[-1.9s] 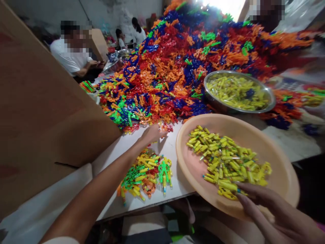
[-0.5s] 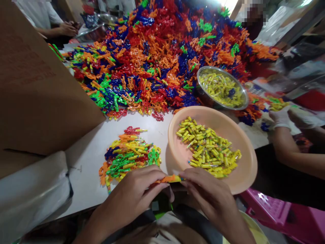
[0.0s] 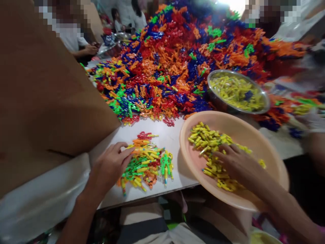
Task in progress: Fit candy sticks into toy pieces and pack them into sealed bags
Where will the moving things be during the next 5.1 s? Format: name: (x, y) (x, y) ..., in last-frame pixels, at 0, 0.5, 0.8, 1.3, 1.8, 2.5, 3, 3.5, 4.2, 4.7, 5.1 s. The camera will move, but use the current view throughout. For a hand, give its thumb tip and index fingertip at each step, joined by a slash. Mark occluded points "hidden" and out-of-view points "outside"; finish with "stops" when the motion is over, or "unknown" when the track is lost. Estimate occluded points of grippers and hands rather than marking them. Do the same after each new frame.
red plastic toy figure: (169, 122) (169, 122) (171, 119) (166, 125) (160, 163) (157, 174) hidden hidden (116, 148) stops
yellow candy stick: hidden hidden (231, 173) (228, 166) (179, 175) (174, 176) hidden hidden (124, 150) stops
red plastic toy figure: hidden hidden hidden hidden hidden hidden hidden hidden (158, 178) (166, 193) (163, 196)
yellow candy stick: hidden hidden hidden hidden hidden hidden hidden (218, 174) (198, 200) (178, 197) (176, 198)
left hand: (130, 152)/(133, 149) (148, 141)/(152, 141) (169, 125)/(173, 124) (168, 127)/(167, 115) (159, 162)/(157, 156) (152, 171)/(153, 169) (130, 142)/(132, 139) (163, 111)/(159, 107) (160, 180)/(155, 174) (174, 197)/(163, 199) (163, 196)/(157, 193)
right hand: (225, 158)/(214, 157) (229, 166)/(226, 162) (236, 178)/(229, 172) (231, 173)/(224, 166) (185, 187)/(182, 176) (185, 178)/(180, 170) (202, 162)/(204, 166) (230, 181)/(218, 174) (204, 208)/(198, 198) (186, 209)/(176, 192) (185, 204)/(179, 196)

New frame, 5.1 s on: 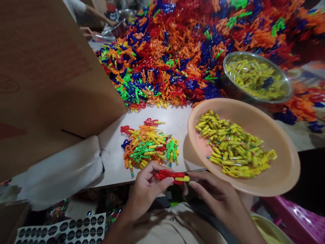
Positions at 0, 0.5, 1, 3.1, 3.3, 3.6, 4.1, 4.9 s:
red plastic toy figure: (169, 176) (125, 129) hidden hidden hidden hidden hidden hidden
red plastic toy figure: hidden hidden hidden hidden hidden (143, 102) (187, 152) (180, 161)
yellow candy stick: hidden hidden hidden hidden hidden (216, 150) (213, 166) (194, 169)
left hand: (170, 176)/(163, 174) (131, 126)/(133, 124) (157, 104)/(155, 98) (137, 116)/(142, 114) (150, 110)/(148, 104) (145, 106)/(145, 105) (189, 147)/(181, 142) (177, 155)/(175, 153)
right hand: (191, 184)/(185, 178) (216, 158)/(216, 160) unknown

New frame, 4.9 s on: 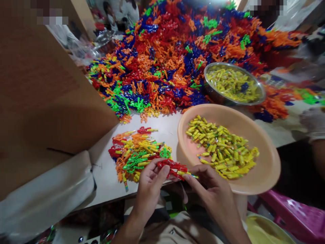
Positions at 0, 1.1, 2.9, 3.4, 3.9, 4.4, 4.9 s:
blue plastic toy figure: hidden hidden (126, 120) (132, 119) (141, 132) (161, 159) (161, 168)
yellow candy stick: hidden hidden hidden hidden (215, 157) (182, 164) (178, 167)
left hand: (167, 163)/(167, 161) (133, 121)/(132, 120) (134, 151)/(138, 146) (136, 119)/(133, 117) unknown
right hand: (184, 176)/(187, 176) (210, 148)/(209, 148) unknown

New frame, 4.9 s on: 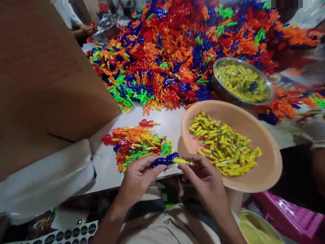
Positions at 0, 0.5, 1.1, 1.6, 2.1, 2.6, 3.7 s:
blue plastic toy figure: (165, 161) (166, 164) (168, 184) (133, 150) stops
yellow candy stick: (181, 161) (180, 166) (184, 187) hidden hidden hidden hidden
orange plastic toy figure: (147, 109) (147, 109) (147, 109) (146, 110) (145, 111) (144, 111) (169, 171)
yellow candy stick: hidden hidden hidden (199, 153) (201, 150) (218, 162) (178, 176)
left hand: (166, 165)/(167, 160) (165, 170)/(167, 162) (166, 189)/(167, 180) (139, 153)/(139, 149) (157, 110)/(152, 106) (158, 110)/(154, 112) (179, 178)/(180, 169)
right hand: (181, 164)/(180, 160) (181, 170)/(177, 166) (190, 194)/(183, 186) (200, 157)/(203, 154) (211, 156)/(208, 159) (234, 171)/(223, 163) (186, 188)/(181, 179)

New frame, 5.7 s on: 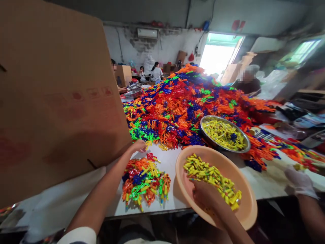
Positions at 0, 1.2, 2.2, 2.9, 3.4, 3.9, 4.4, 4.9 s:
yellow plastic toy figure: (148, 144) (179, 192) (164, 208) (151, 198) hidden hidden hidden hidden
yellow candy stick: hidden (188, 198) (174, 213) (162, 199) hidden hidden hidden hidden
left hand: (151, 142)/(150, 141) (180, 195)/(186, 188) (166, 205)/(174, 205) (157, 196)/(161, 198) (166, 188)/(163, 172) (215, 222)/(217, 212) (216, 225)/(218, 212) (195, 207)/(200, 199)
right hand: (196, 191)/(191, 188) (193, 202)/(193, 202) (177, 216)/(176, 217) (190, 220)/(189, 208) (193, 160)/(193, 154) (190, 184)/(191, 186) (202, 165)/(204, 165) (208, 178)/(206, 176)

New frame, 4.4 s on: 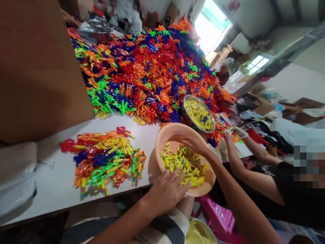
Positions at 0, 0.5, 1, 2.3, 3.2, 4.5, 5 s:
yellow plastic toy figure: (139, 121) (139, 121) (143, 122) (138, 189) (148, 194) hidden hidden
yellow candy stick: hidden hidden hidden (150, 195) (157, 198) hidden hidden
left hand: (187, 194)/(190, 183) (173, 184)/(178, 175) (143, 127)/(144, 123) (137, 185)/(145, 174) (155, 193)/(150, 185) (129, 122)/(129, 124) (136, 113)/(135, 107)
right hand: (179, 142)/(180, 142) (182, 154)/(180, 151) (193, 163)/(189, 161) (157, 208)/(156, 199) (162, 203)/(157, 197) unknown

